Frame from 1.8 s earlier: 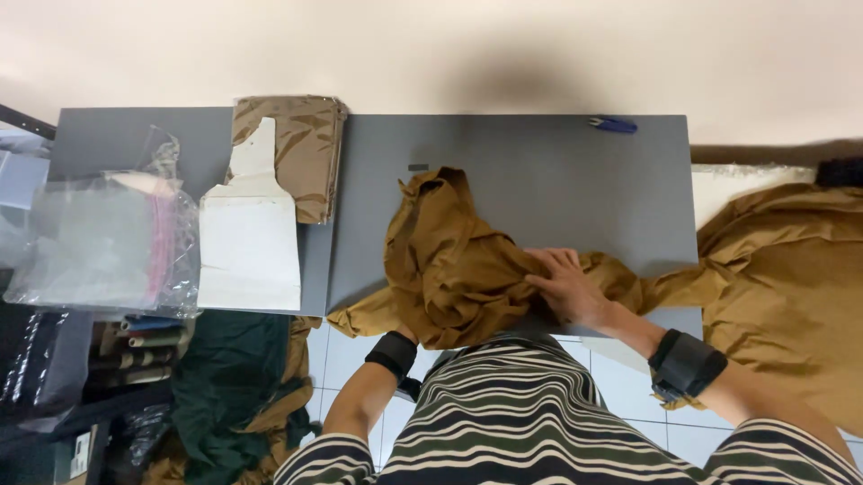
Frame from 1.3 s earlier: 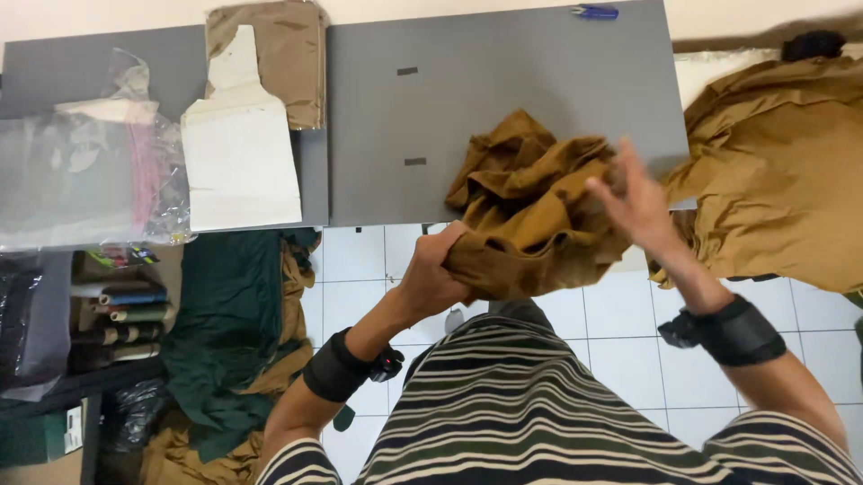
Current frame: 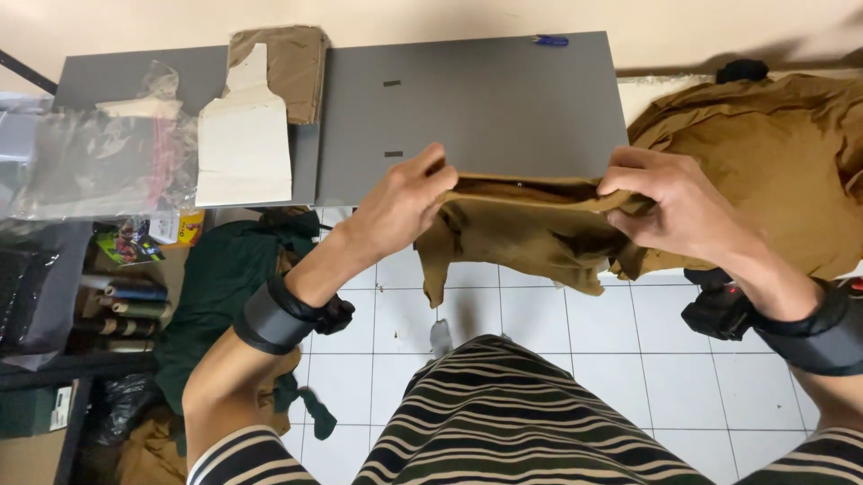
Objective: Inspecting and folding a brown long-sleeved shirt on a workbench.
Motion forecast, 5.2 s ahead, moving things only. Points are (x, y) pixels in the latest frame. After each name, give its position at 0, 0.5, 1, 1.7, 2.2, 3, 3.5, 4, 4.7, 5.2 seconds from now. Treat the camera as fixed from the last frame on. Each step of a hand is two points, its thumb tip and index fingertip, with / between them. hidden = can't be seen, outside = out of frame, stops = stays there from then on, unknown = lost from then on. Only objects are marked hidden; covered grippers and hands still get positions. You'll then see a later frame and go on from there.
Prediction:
brown long-sleeved shirt: (526, 226) (528, 217) (551, 235) (513, 216) (503, 208) (580, 219) (553, 221) (495, 234) (489, 259) (496, 277)
left hand: (448, 203)/(435, 193) (432, 181)/(438, 160) (460, 240)/(440, 211) (386, 209)/(371, 208) (369, 224)/(356, 212) (546, 240)/(533, 183) (534, 153)/(533, 142) (482, 202)/(486, 120) (456, 251)/(469, 154) (471, 253)/(490, 167)
right hand: (609, 211)/(613, 201) (623, 181)/(647, 173) (672, 142)/(700, 138) (650, 162)/(671, 143) (635, 177)/(635, 156) (580, 145)/(587, 147) (585, 209)/(583, 168) (562, 234)/(585, 196) (535, 262)/(546, 231) (555, 276)/(578, 266)

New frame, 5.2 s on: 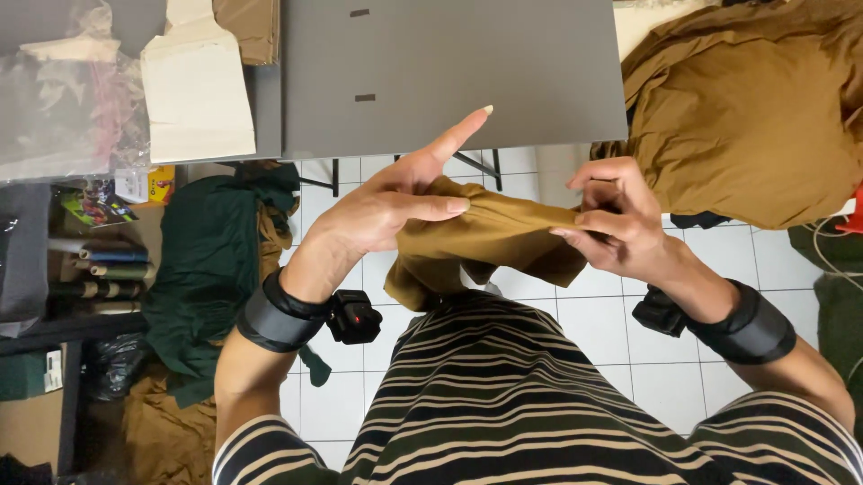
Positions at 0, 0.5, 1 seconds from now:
brown long-sleeved shirt: (492, 236) (506, 246) (510, 247)
left hand: (464, 212)/(483, 110) (468, 213)/(502, 120) (488, 218)/(516, 102)
right hand: (556, 231)/(581, 219) (598, 224)/(577, 230) (570, 236)/(588, 220)

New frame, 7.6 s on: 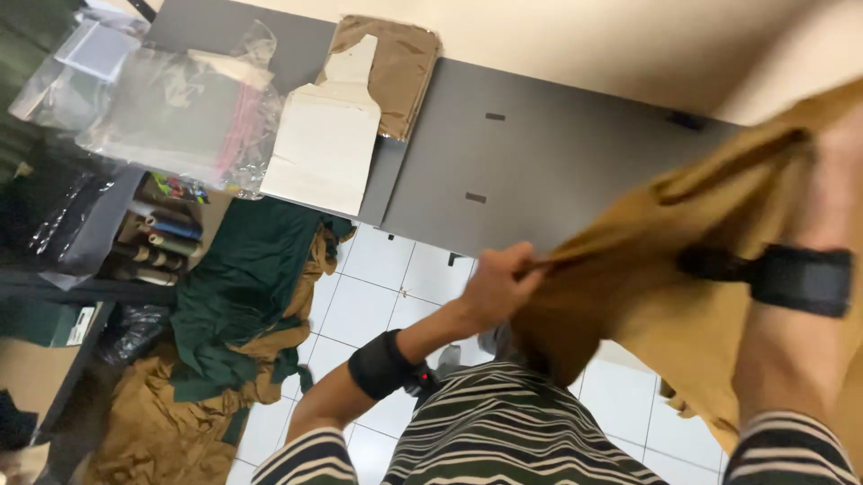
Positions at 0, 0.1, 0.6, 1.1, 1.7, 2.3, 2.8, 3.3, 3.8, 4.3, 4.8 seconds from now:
brown long-sleeved shirt: (667, 269) (633, 195) (523, 164) (554, 188) (553, 208) (571, 212) (555, 209) (545, 225) (550, 204) (535, 211) (538, 197)
left hand: (538, 274)/(525, 273) (467, 240)/(450, 247) (424, 206)/(410, 176) (451, 225)/(432, 177) (450, 113)/(436, 99) (456, 105)/(438, 72) (451, 165)/(422, 147) (422, 98)/(399, 82) (430, 84)/(427, 72) (426, 107)/(421, 94) (416, 71)/(410, 47)

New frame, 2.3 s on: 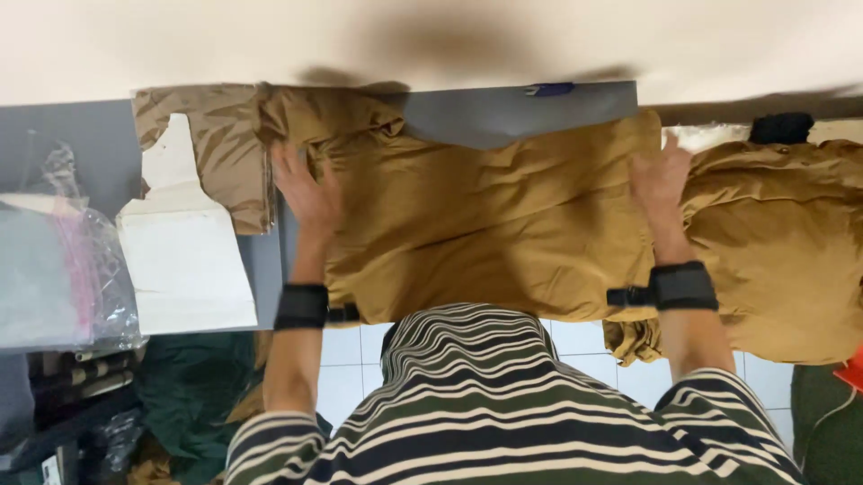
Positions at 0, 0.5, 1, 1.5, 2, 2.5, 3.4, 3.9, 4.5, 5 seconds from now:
brown long-sleeved shirt: (485, 222) (475, 212) (472, 229) (463, 218) (454, 224) (446, 221) (463, 232) (459, 225) (486, 192) (470, 182)
left hand: (322, 156)/(283, 132) (350, 207)/(313, 199) (297, 138)/(264, 130) (286, 140)/(279, 125) (299, 155)/(289, 142) (262, 133)/(245, 109) (74, 77)/(52, 31) (72, 72)/(30, 25) (247, 68)/(209, 34) (288, 67)/(266, 46)
right hand: (638, 152)/(677, 125) (615, 219)/(645, 203) (602, 108)/(615, 112) (642, 148)/(653, 135) (604, 139)/(616, 128) (638, 113)/(644, 107) outside (861, 162)/outside (756, 67)/(769, 55) (665, 69)/(670, 61)

